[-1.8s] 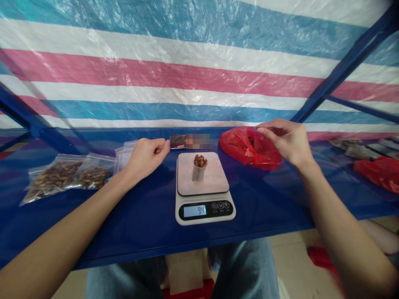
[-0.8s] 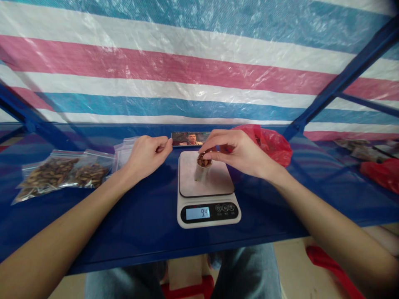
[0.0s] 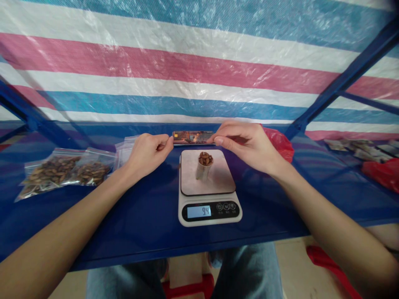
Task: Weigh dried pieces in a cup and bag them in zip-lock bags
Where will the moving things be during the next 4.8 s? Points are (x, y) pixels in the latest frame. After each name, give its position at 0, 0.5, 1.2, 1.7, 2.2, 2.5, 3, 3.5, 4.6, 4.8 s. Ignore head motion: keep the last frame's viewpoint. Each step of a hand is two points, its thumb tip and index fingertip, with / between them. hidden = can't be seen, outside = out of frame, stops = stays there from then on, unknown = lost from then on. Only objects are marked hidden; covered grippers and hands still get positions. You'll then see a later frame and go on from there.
brown dried piece: (180, 165) (188, 161) (200, 155) (210, 154) (209, 152) (211, 152) (221, 160) (215, 160) (210, 154) hidden
left hand: (172, 140)/(157, 152) (157, 169)/(162, 163) (202, 155)/(199, 158) (212, 151)/(211, 158) (212, 148)/(210, 159) (214, 146)/(212, 161) (194, 135)/(196, 141) (177, 144)/(181, 147) (173, 146)/(178, 148) (173, 146)/(178, 148)
right hand: (213, 141)/(210, 146) (261, 109)/(254, 119) (259, 112)/(250, 123) (265, 109)/(255, 121) (267, 108)/(256, 121) (267, 108)/(257, 121) (263, 116)/(258, 123) (218, 157)/(216, 163) (214, 155)/(211, 158) (218, 151)/(214, 155)

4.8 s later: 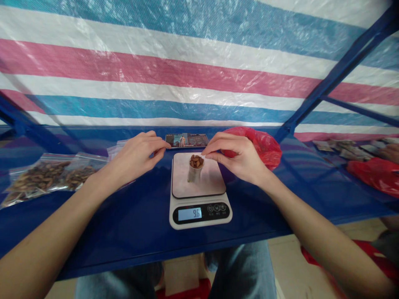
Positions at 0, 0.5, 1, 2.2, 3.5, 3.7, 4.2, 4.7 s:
left hand: (165, 149)/(170, 151) (164, 147)/(171, 147) (162, 147)/(169, 146) (163, 149)/(171, 149) (162, 149)/(170, 150) (162, 150)/(171, 150) (162, 149)/(170, 149) (159, 178)/(165, 178)
right hand: (207, 154)/(203, 158) (246, 143)/(248, 146) (235, 149)/(233, 150) (237, 144)/(237, 144) (191, 157)/(193, 160) (189, 158)/(190, 159) (195, 148)/(196, 152) (217, 155)/(219, 157)

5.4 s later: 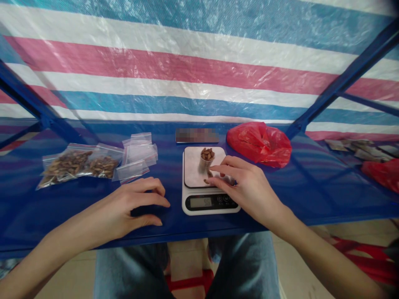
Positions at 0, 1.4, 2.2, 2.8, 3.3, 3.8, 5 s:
brown dried piece: (206, 181) (225, 158) (207, 147) hidden hidden hidden hidden
brown dried piece: hidden hidden (202, 184) (202, 184) (201, 184) (210, 150) (208, 148)
brown dried piece: hidden hidden hidden (193, 166) (193, 166) (195, 161) (202, 140)
left hand: (162, 217)/(171, 210) (213, 147)/(214, 146) (201, 140)/(203, 140) (196, 140)/(199, 142) (194, 162)/(194, 167) (195, 161)/(195, 165) (200, 141)/(204, 142)
right hand: (209, 179)/(210, 175) (228, 156)/(228, 162) (212, 142)/(209, 149) (217, 140)/(211, 145) (205, 177)/(198, 186) (215, 151)/(210, 155) (213, 144)/(207, 148)

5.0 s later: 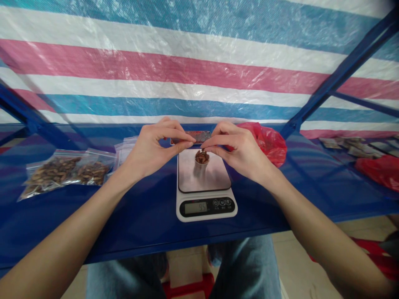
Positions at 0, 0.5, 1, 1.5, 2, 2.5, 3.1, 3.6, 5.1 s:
brown dried piece: (194, 143) (192, 142) (187, 139) hidden hidden hidden hidden hidden hidden
brown dried piece: hidden hidden hidden (189, 159) (189, 159) (186, 153) (181, 145) (202, 152) (200, 150)
left hand: (193, 143)/(197, 144) (191, 141)/(194, 143) (185, 138)/(187, 140) (172, 135)/(171, 142) (181, 155)/(173, 161) (153, 190)/(152, 180) (181, 146)/(179, 146) (200, 153)/(202, 151) (198, 146)/(202, 151)
right hand: (207, 147)/(201, 150) (206, 149)/(200, 156) (240, 119)/(234, 121) (256, 138)/(258, 144) (242, 147)/(240, 149) (242, 145)/(242, 147) stops

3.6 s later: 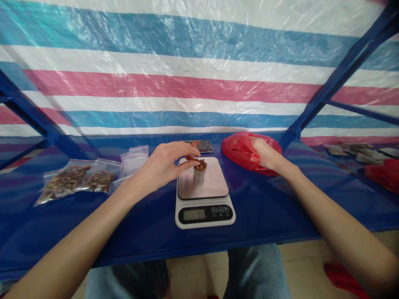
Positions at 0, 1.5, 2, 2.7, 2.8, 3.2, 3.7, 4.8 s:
small empty zip-lock bag: (120, 183) (120, 183) (120, 183) (120, 183) (120, 183) (128, 183) (109, 165) (112, 230)
left hand: (197, 161)/(199, 159) (195, 155)/(199, 159) (172, 147)/(172, 149) (135, 126)/(135, 138) (127, 123)/(130, 136) (127, 192)/(132, 187) (118, 172)/(111, 176) (126, 235)/(104, 272)
right hand: (240, 153)/(239, 155) (239, 152)/(237, 155) (241, 152)/(249, 155) (246, 146)/(247, 148) (249, 143)/(247, 145) (264, 133)/(255, 133) (285, 154)/(271, 148) (122, 247)/(130, 258)

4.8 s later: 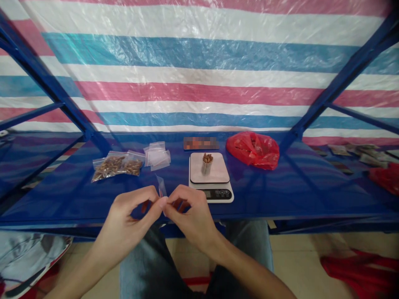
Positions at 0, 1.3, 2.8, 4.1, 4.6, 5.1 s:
small empty zip-lock bag: (161, 189) (176, 165) (173, 169) (181, 168) (187, 158) (190, 151)
left hand: (165, 196)/(154, 214) (185, 164)/(177, 172) (165, 176)/(161, 185) (185, 195)/(193, 152) (185, 173)/(191, 175) (194, 151)/(197, 148)
right hand: (161, 204)/(165, 211) (175, 171)/(172, 169) (185, 174)/(180, 170) (190, 176)/(187, 179) (190, 192)/(177, 192) (209, 167)/(211, 155)

